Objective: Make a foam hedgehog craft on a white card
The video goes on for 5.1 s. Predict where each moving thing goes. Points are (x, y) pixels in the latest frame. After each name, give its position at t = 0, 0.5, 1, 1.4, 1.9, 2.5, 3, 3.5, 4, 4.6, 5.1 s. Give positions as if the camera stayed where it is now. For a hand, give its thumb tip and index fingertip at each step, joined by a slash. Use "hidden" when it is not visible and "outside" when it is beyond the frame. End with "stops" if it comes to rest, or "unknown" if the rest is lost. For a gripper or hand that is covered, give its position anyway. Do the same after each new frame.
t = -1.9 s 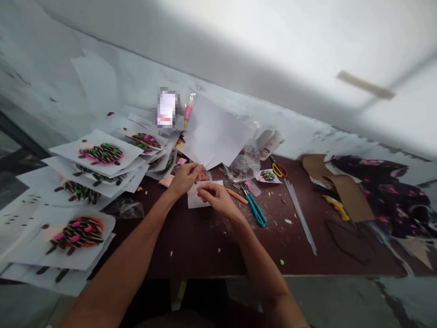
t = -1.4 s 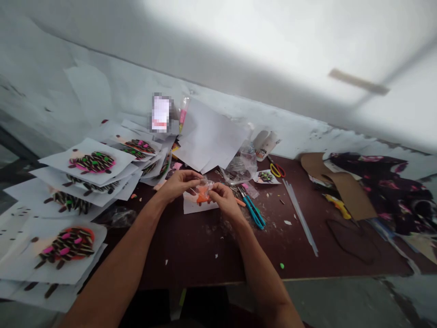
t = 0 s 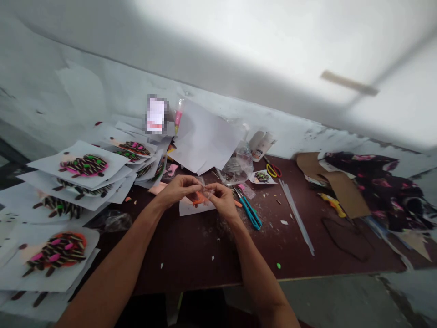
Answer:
small clear bag of brown foam clay: (201, 190) (203, 185) (202, 188) (202, 190) (202, 187) (204, 189) (203, 190) (202, 184) (200, 184) (199, 184) (190, 180)
left hand: (205, 188)/(202, 189) (203, 182)/(200, 180) (205, 185)/(201, 186) (206, 188)/(201, 192) (202, 190)/(202, 184) (203, 187)/(202, 185) (206, 189)/(206, 189) (206, 185)/(204, 187) (203, 185)/(202, 185) (204, 185)/(199, 191) (189, 179)/(196, 171)
right hand: (203, 191)/(204, 189) (206, 189)/(214, 190) (205, 189)/(203, 188) (202, 190)/(201, 190) (203, 192)/(198, 187) (208, 189)/(205, 191) (205, 190)/(202, 191) (207, 188)/(199, 186) (201, 185)/(199, 187) (202, 188)/(199, 190) (211, 186)/(208, 188)

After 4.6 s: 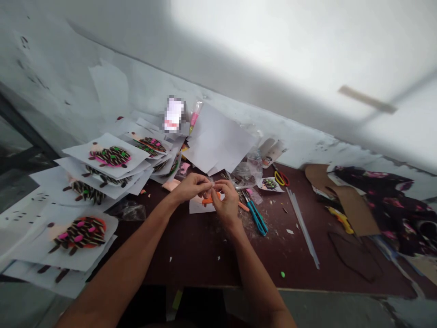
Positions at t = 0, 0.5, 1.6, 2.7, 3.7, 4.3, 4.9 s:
small clear bag of brown foam clay: (210, 185) (203, 180) (202, 184) (208, 189) (208, 190) (204, 189) (183, 188)
left hand: (216, 186)/(210, 191) (202, 179)/(208, 172) (213, 172)/(204, 185) (217, 185)/(211, 191) (217, 189)/(211, 192) (215, 184)/(212, 186) (204, 169)/(196, 175)
right hand: (213, 189)/(211, 190) (223, 188)/(219, 189) (221, 185)/(220, 185) (216, 189)/(214, 187) (216, 191)/(212, 192) (222, 192)/(219, 192) (199, 199)/(202, 208)

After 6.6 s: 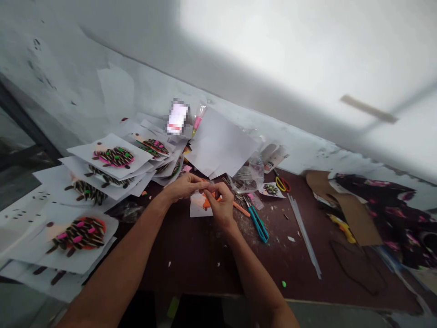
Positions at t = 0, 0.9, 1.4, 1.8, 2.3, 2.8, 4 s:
small clear bag of brown foam clay: (193, 191) hidden hidden hidden hidden hidden (189, 183)
left hand: (212, 184)/(203, 193) (189, 191)/(195, 192) (189, 192)/(195, 192) (189, 192)/(195, 192) (188, 192)/(195, 192) (188, 193)/(194, 192) (199, 172)/(202, 169)
right hand: (205, 188)/(206, 193) (192, 197)/(191, 197) (196, 201)/(190, 197) (199, 203)/(190, 199) (197, 202)/(190, 200) (197, 202)/(190, 199) (212, 194)/(205, 191)

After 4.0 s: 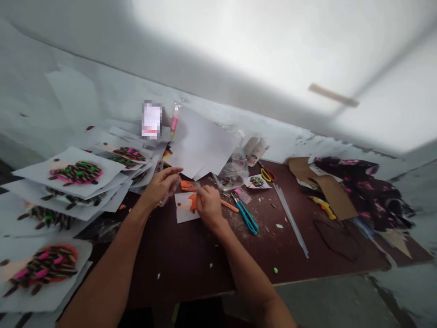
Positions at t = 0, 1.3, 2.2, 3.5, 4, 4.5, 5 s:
small clear bag of brown foam clay: (171, 189) (178, 194) (190, 173) (191, 169) (195, 167) (200, 171) (189, 165)
left hand: (179, 176)/(184, 171) (193, 187)/(197, 179) (167, 177)/(177, 172) (174, 184)/(184, 183) (168, 181)/(180, 176) (173, 189)/(187, 187) (173, 188)/(186, 186)
right hand: (198, 195)/(191, 193) (191, 190)/(192, 198) (204, 176)/(205, 168) (189, 178)/(185, 181) (201, 169)/(196, 167) (205, 176)/(202, 176) (192, 173)/(190, 172)

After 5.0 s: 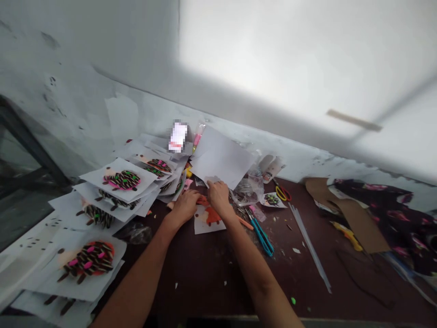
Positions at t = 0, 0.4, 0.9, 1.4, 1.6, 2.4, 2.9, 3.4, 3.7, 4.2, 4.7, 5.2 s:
small clear bag of brown foam clay: (212, 180) (214, 184) (218, 190) stops
small clear bag of black foam clay: hidden (197, 183) (209, 188) (209, 195) (209, 196) (208, 199) (208, 200) (207, 200) (206, 200) stops
left hand: (191, 200)/(203, 199) (191, 199)/(202, 199) (200, 183)/(202, 178) (210, 190)/(205, 188) (209, 193)/(204, 188) (211, 195)/(205, 190) (212, 197)/(206, 192) (211, 194)/(205, 191) (210, 195)/(204, 192) (211, 197)/(204, 194) stops
right hand: (209, 187)/(207, 185) (199, 178)/(197, 180) (217, 186)/(218, 189) (217, 195)/(217, 195) (217, 196)/(215, 199) (213, 198)/(214, 203) (211, 200)/(214, 204) (214, 200)/(218, 200) (210, 199)/(209, 197) (210, 200)/(209, 198) (207, 202)/(206, 201) (210, 199)/(207, 201)

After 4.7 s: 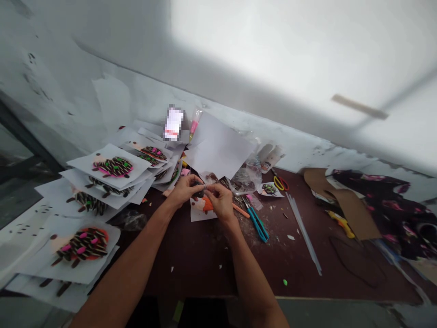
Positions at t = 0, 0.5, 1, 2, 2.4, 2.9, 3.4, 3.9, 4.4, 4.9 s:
small clear bag of black foam clay: (201, 191) (201, 191) (200, 191) (191, 199) (192, 199) (191, 195) (189, 196) (185, 196) (186, 197) (187, 201)
left hand: (209, 186)/(201, 184) (209, 186)/(202, 183) (209, 187)/(201, 183) (211, 187)/(203, 194) (210, 187)/(205, 188) (208, 181)/(201, 185) (208, 179)/(203, 187) (204, 174)/(198, 186) (205, 180)/(202, 186) (208, 186)/(204, 193)
right hand: (204, 190)/(203, 190) (207, 188)/(204, 189) (206, 189)/(203, 190) (207, 186)/(206, 186) (204, 187)/(207, 186) (210, 185)/(208, 189) (217, 184)/(216, 191) (206, 190)/(203, 194) (207, 184)/(205, 189) (206, 187)/(203, 188)

